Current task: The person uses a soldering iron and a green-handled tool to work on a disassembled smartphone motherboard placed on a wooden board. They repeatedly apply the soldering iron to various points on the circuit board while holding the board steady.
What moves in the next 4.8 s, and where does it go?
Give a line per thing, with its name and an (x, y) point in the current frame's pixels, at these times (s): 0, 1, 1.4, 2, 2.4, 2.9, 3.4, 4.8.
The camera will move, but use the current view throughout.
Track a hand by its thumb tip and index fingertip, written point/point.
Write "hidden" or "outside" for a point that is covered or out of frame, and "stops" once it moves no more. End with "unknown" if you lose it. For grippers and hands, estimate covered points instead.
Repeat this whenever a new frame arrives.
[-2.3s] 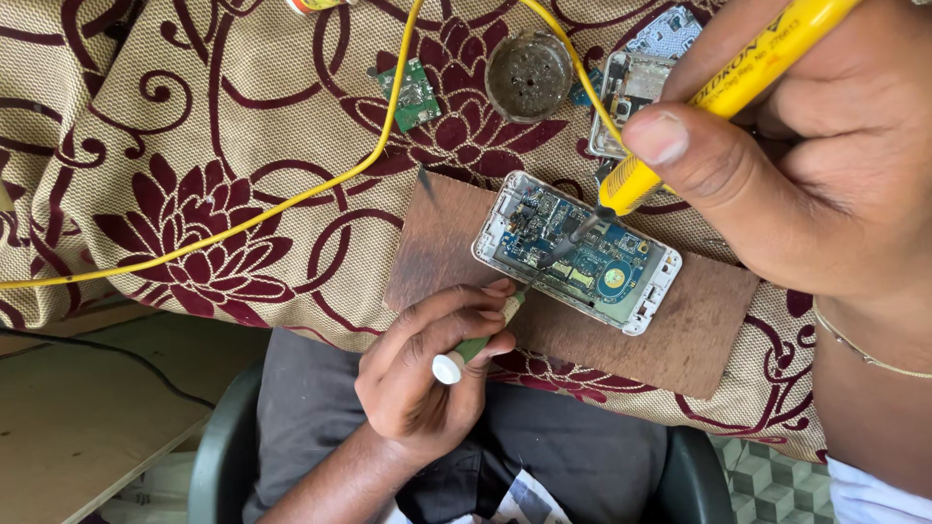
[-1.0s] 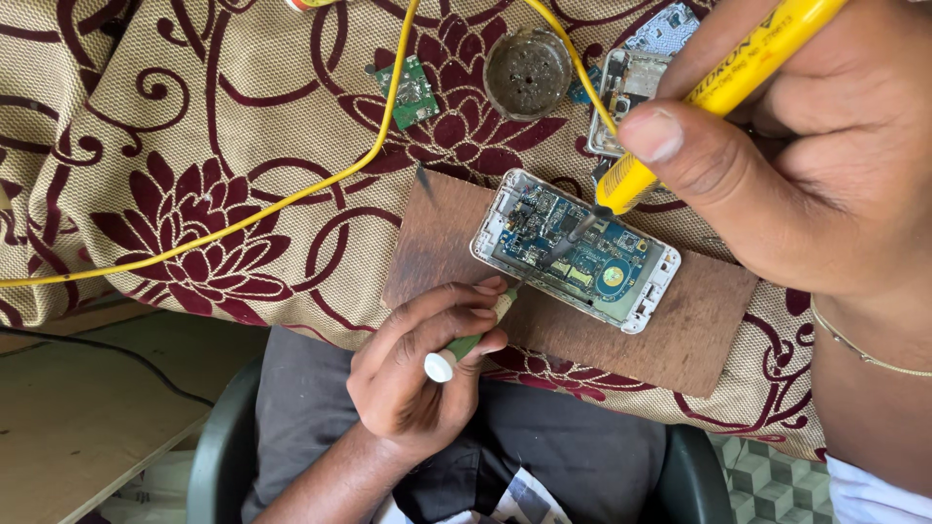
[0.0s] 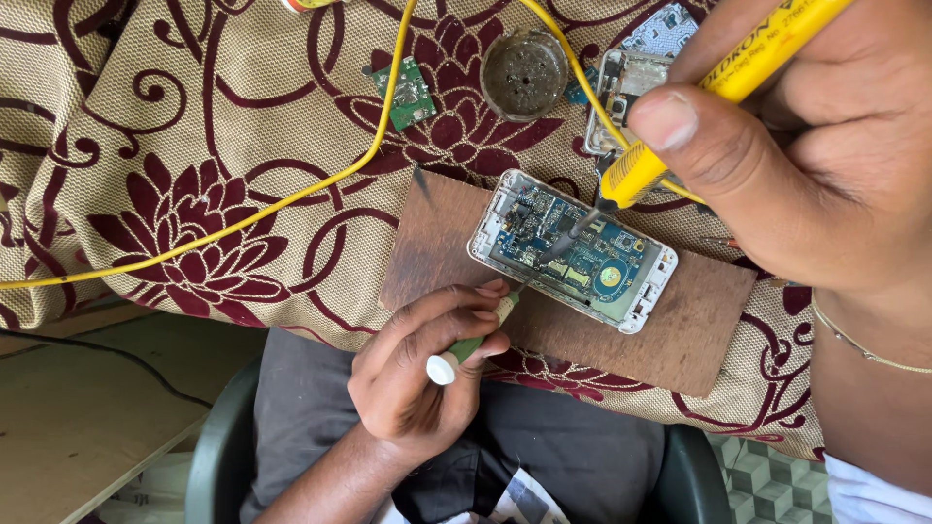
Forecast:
yellow soldering iron: (696, 106) (698, 113) (702, 113) (700, 108) (702, 105) (694, 120) (669, 118) (662, 116)
right hand: (654, 115)/(676, 117) (678, 83)/(696, 111) (689, 74)/(711, 127) (692, 68)/(708, 101) (699, 69)/(713, 89) (687, 76)/(700, 106) (639, 108)/(653, 104) (661, 109)/(674, 110)

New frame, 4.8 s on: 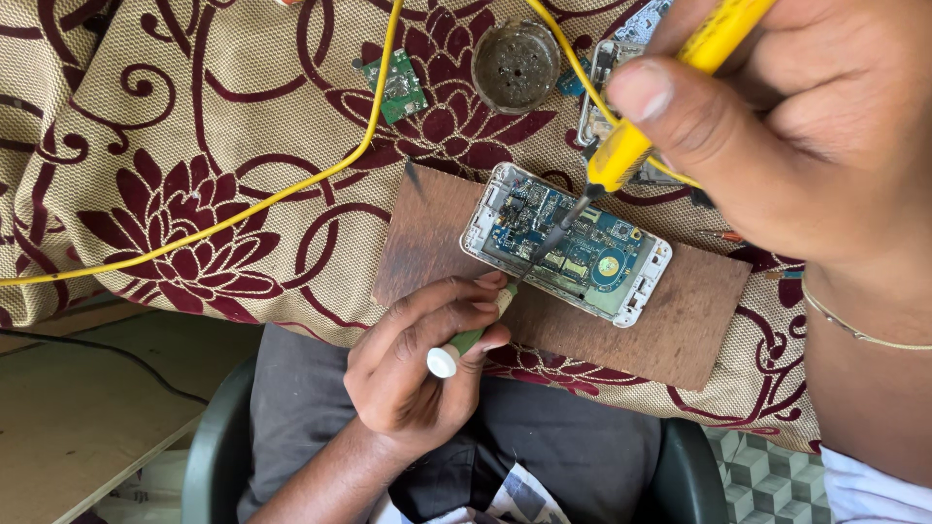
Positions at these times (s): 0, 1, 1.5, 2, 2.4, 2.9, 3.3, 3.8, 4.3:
yellow soldering iron: (658, 102) (809, 74) (818, 123) (868, 138) (920, 88) (879, 141) (887, 147) (920, 173) outside
green-handled screwdriver: (475, 329) (421, 241) (544, 237) (477, 177) (429, 153) (442, 176) (439, 171) stops
blue smartphone motherboard: (565, 239) (565, 239) (565, 239) (579, 255) stops
left hand: (497, 323)/(479, 305) (428, 253)/(428, 225) (554, 254)/(566, 229) (484, 191)/(500, 170) (424, 157)/(433, 135) (439, 185)/(443, 160) (436, 178)/(441, 154) (436, 172)/(442, 151) (435, 166)/(439, 149)
right hand: (657, 94)/(671, 95) outside (914, 33)/(850, 82) outside/(891, 108) outside outside/(917, 92) outside/(925, 95) outside outside

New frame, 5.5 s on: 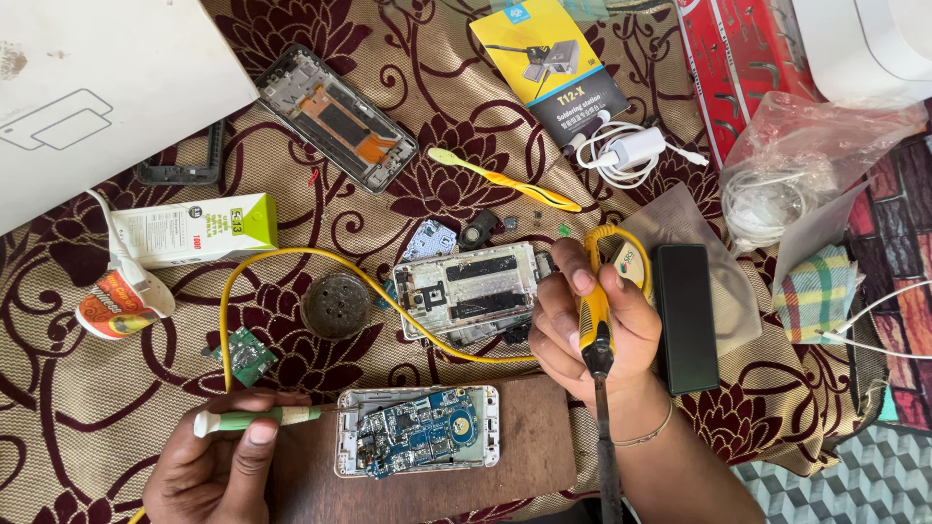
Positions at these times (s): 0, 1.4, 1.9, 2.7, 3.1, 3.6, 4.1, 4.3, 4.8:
yellow soldering iron: (596, 338) (587, 337) (586, 352) (497, 321) (487, 331) (491, 333) (500, 328) (497, 331) (509, 334)
green-handled screwdriver: (266, 418) (255, 429) (262, 431) (274, 432) (290, 442) (299, 442) stops
left hand: (263, 418)/(263, 402) (258, 437)/(251, 413) (272, 439)/(260, 421) (281, 442)/(264, 420) (306, 458)/(291, 427) (316, 459)/(299, 426) stops
right hand: (616, 271)/(590, 288) (644, 316)/(612, 298) (639, 323)/(611, 322) (517, 269)/(518, 311) (507, 279)/(508, 307) (514, 283)/(513, 303) (519, 277)/(524, 298) (516, 279)/(522, 302) (533, 287)/(541, 313)

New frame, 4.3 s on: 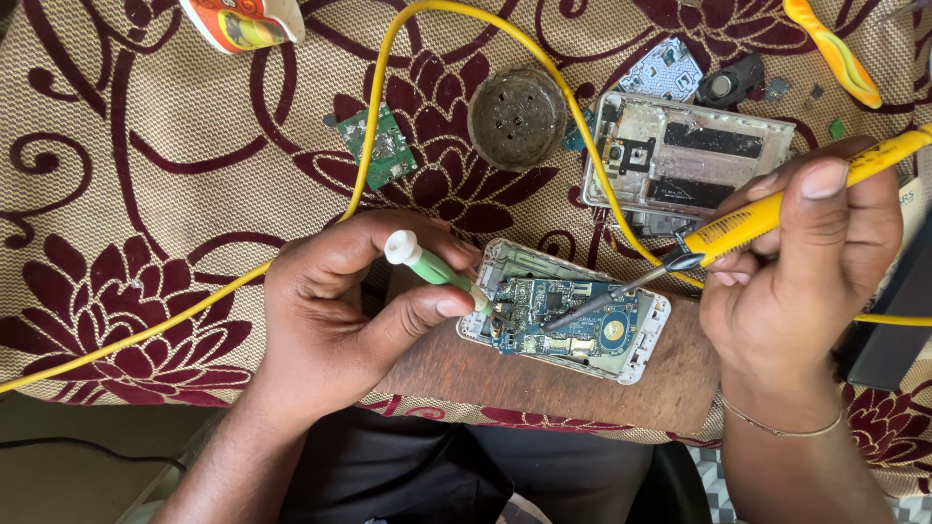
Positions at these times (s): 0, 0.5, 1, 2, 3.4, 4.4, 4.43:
yellow soldering iron: (724, 234) (743, 245) (763, 289) (753, 272) (751, 277) stops
green-handled screwdriver: (443, 277) (443, 274) (444, 274) (439, 272) (466, 306) stops
left hand: (458, 305)/(449, 255) (458, 306)/(447, 258) (460, 305)/(448, 258) (451, 302)/(441, 257) (475, 336)/(468, 313) stops
right hand: (831, 176)/(786, 209) (862, 199)/(809, 236) (916, 268)/(855, 274) (886, 239)/(827, 251) (892, 248)/(831, 255) stops

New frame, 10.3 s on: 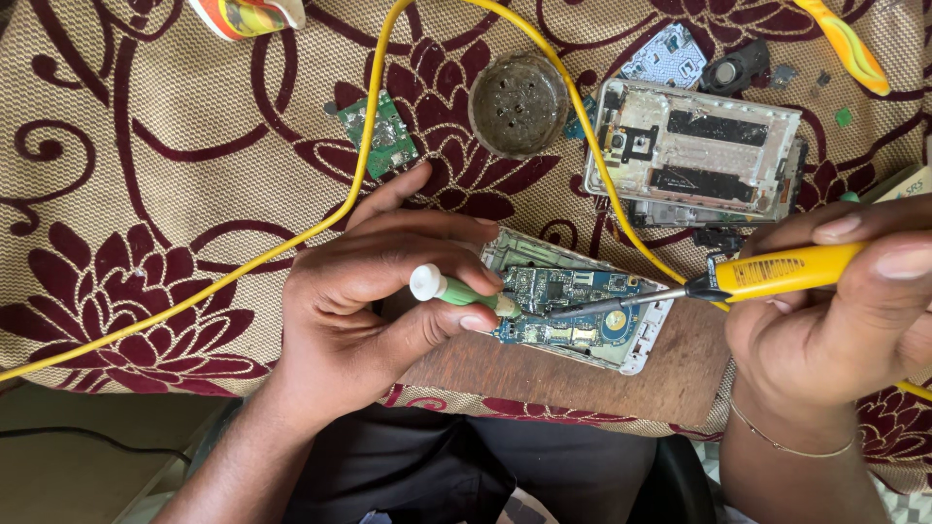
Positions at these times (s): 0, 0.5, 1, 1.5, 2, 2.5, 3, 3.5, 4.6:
right hand: (903, 247)/(853, 257) (926, 259)/(846, 266) (917, 257)/(861, 257) (915, 269)/(864, 264) (922, 265)/(859, 265) (929, 268)/(869, 263) (926, 265)/(864, 262) (928, 269)/(866, 263) (931, 277)/(875, 256)

